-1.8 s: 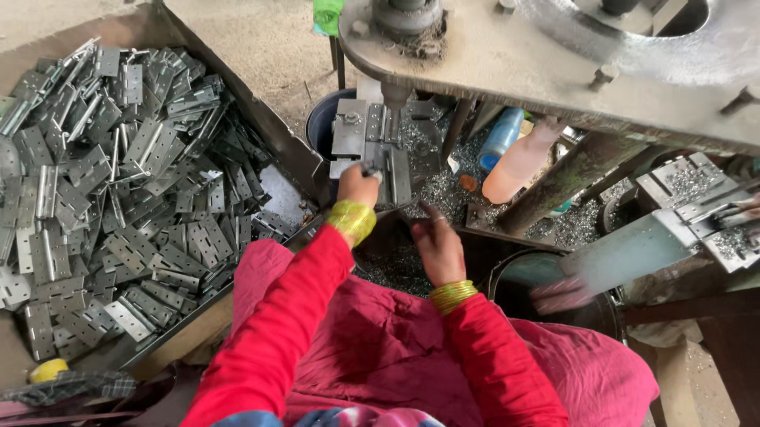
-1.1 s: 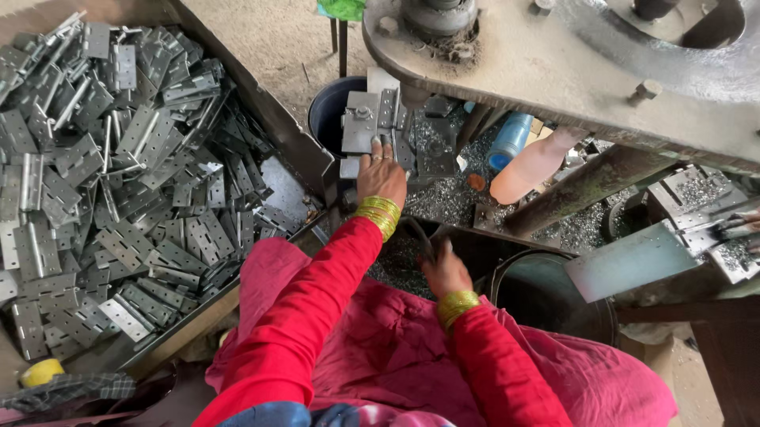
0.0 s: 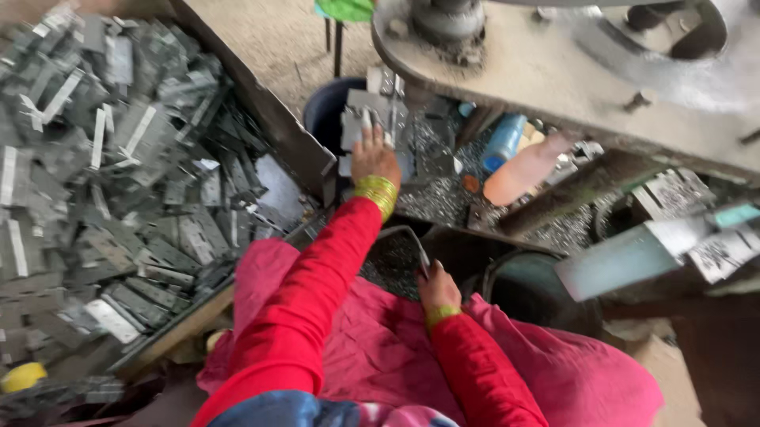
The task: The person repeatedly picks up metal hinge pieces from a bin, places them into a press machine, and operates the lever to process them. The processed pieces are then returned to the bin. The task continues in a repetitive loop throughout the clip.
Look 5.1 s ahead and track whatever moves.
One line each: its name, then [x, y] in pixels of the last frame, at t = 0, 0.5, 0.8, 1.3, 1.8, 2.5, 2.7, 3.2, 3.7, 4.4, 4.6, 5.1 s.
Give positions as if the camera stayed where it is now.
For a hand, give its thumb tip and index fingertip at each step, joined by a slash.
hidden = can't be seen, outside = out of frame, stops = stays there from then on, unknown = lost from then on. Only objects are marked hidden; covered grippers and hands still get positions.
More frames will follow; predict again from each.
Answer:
bent metal lever handle: [419, 247] [420, 249] [419, 228] [418, 230] [418, 233] [420, 230] [415, 246] [417, 244] [417, 247] [426, 230] [412, 215] [412, 217]
steel hinge: [384, 121] [388, 112] [385, 83] [385, 83] [385, 83] [385, 83] hidden hidden hidden hidden hidden hidden
steel hinge: [405, 163] [405, 163] [405, 163] [418, 143] [399, 157] [396, 153] [391, 149] [391, 132] [388, 127] [389, 121] stops
left hand: [390, 157]/[386, 143] [389, 136]/[387, 121] [390, 187]/[385, 164] [415, 154]/[417, 137] [396, 180]/[382, 176] [397, 170]/[384, 155] [395, 172]/[380, 156] [393, 164]/[385, 148] [390, 153]/[386, 137] [384, 190]/[383, 165] [303, 211]/[306, 201] [200, 229]/[191, 225]
right hand: [417, 270]/[430, 264] [417, 274]/[431, 266] [419, 241]/[439, 213] [417, 243]/[436, 220] [415, 250]/[434, 227] [417, 248]/[433, 249] [413, 259]/[425, 262] [410, 262]/[425, 262] [416, 269]/[429, 266] [428, 257]/[445, 248] [428, 237]/[439, 227] [425, 241]/[435, 235]

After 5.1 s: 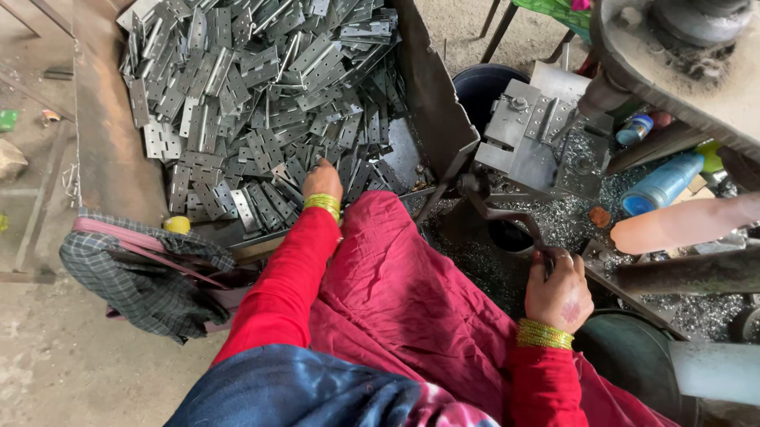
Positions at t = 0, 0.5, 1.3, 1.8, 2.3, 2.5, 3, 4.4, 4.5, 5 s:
bent metal lever handle: [532, 225] [531, 234] [530, 239] [528, 230] [529, 232] [527, 237] [527, 243] [521, 253] stops
steel hinge: [549, 121] [549, 121] [549, 121] [549, 121] [549, 121] [549, 121] [549, 121] [560, 99] [563, 92] [564, 83]
steel hinge: [318, 164] [498, 156] [534, 156] hidden hidden hidden hidden hidden hidden hidden
steel hinge: hidden hidden hidden [325, 168] [332, 163] [411, 156] [530, 160] [533, 137] [538, 129] [542, 118]
left hand: [329, 164]/[322, 158] [501, 169]/[511, 165] [530, 167]/[539, 143] [347, 188]/[338, 174] [334, 168]/[337, 150] [394, 148]/[402, 134] [526, 194]/[517, 188] [523, 169]/[520, 158] [522, 162]/[518, 158] [535, 147]/[532, 136]
right hand: [537, 255]/[549, 253] [524, 255]/[535, 253] [519, 264]/[540, 254] [526, 265]/[550, 258] [522, 264]/[546, 256] [520, 261]/[544, 253] [515, 263]/[545, 250] [514, 274]/[528, 279] [520, 269]/[537, 274] [518, 282]/[531, 281]

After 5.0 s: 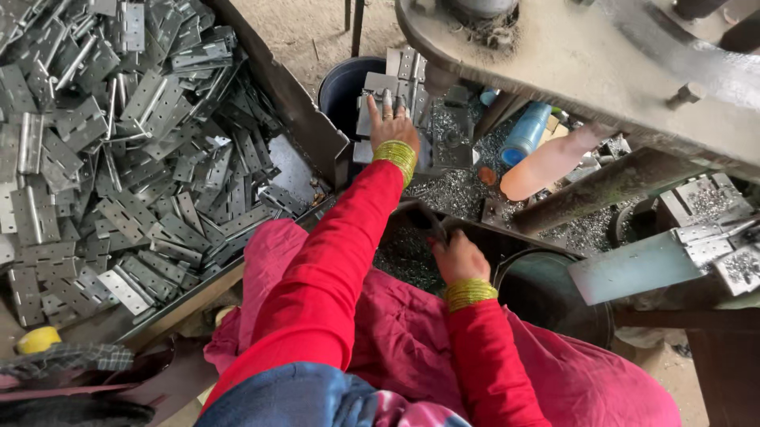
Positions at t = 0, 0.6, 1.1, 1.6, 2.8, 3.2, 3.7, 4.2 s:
bent metal lever handle: [435, 225] [436, 221] [438, 226] [431, 225] [427, 234] [427, 235] [429, 203] [429, 207]
steel hinge: hidden [419, 151] [431, 138] [411, 135] [402, 107] [407, 98] stops
left hand: [409, 129]/[404, 119] [401, 179]/[401, 160] [431, 152]/[426, 137] [410, 157]/[397, 152] [404, 139]/[403, 120] [409, 123]/[402, 104] [306, 197]/[310, 188] [229, 211]/[230, 197]
right hand: [437, 255]/[448, 250] [436, 227]/[468, 200] [435, 229]/[456, 209] [428, 242]/[447, 226] [424, 262]/[439, 260] [424, 261]/[439, 255] [437, 231]/[455, 224] [437, 239]/[451, 228]

